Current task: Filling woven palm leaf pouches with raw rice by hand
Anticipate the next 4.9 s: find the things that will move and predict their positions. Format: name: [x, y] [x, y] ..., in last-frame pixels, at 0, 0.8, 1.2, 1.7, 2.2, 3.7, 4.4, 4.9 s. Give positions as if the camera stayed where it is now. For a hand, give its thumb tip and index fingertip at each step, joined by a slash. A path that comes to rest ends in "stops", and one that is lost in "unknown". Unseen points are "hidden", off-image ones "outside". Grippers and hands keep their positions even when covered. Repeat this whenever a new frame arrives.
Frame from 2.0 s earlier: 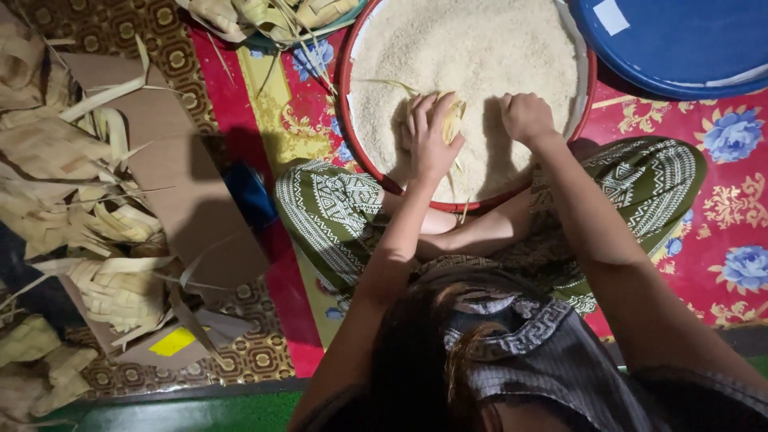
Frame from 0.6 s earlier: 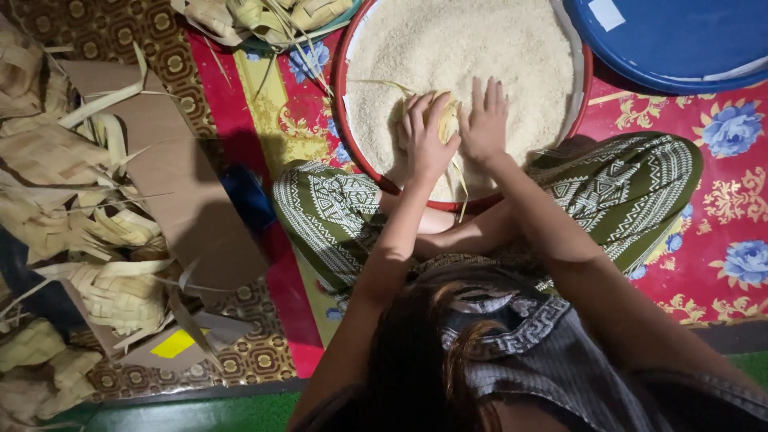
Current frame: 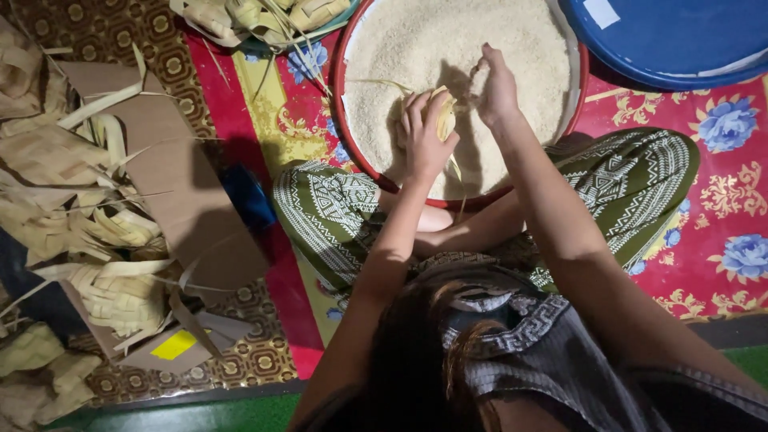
right hand: [490, 48]/[479, 60] [486, 59]/[473, 71] [467, 118]/[477, 90] [468, 51]/[465, 47] [495, 76]/[487, 80] [491, 73]/[491, 79] [485, 77]/[490, 79] [490, 55]/[486, 63]

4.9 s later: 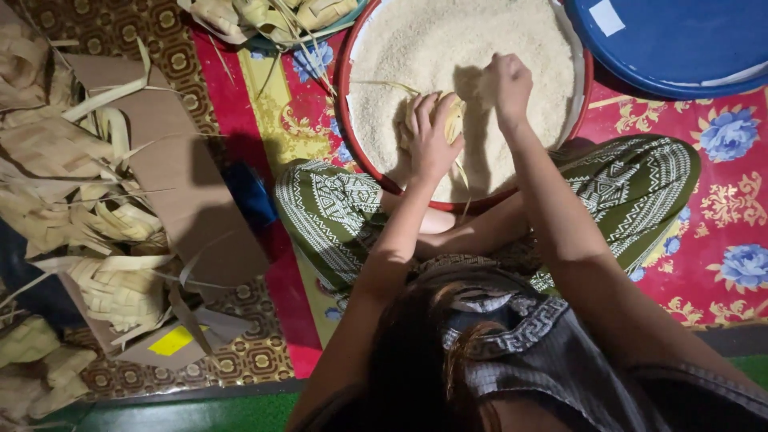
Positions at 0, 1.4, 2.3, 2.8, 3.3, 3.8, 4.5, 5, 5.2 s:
right hand: [495, 58]/[490, 66] [497, 62]/[489, 59] [476, 83]/[472, 76] [483, 126]/[489, 104] [474, 103]/[481, 65] [473, 87]/[471, 80] [465, 96]/[465, 90] [484, 100]/[483, 92] [473, 89]/[478, 84]

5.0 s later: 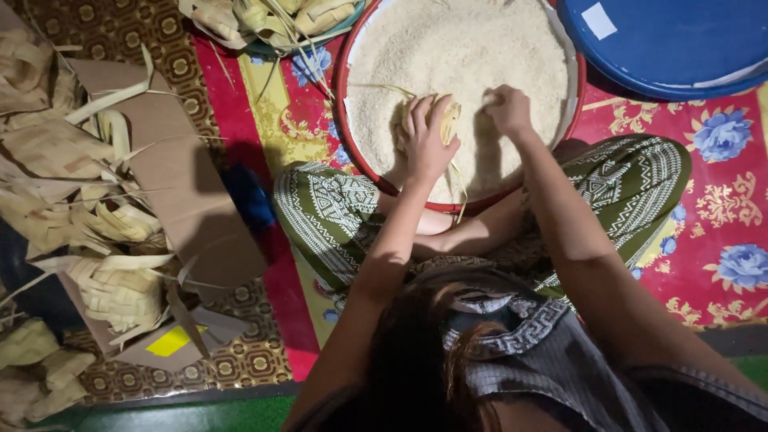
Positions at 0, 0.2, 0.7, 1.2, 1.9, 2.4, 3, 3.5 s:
left hand: [458, 138]/[451, 96] [457, 137]/[449, 98] [457, 137]/[451, 97] [458, 138]/[450, 96] [455, 137]/[447, 93] [451, 129]/[432, 88] [457, 139]/[448, 90] [456, 138]/[448, 91]
right hand: [485, 104]/[485, 95] [474, 93]/[480, 87] [478, 121]/[485, 109] [474, 117]/[476, 91] [478, 134]/[491, 108] [460, 88]/[457, 80] [469, 102]/[474, 95] [480, 58]/[479, 50]

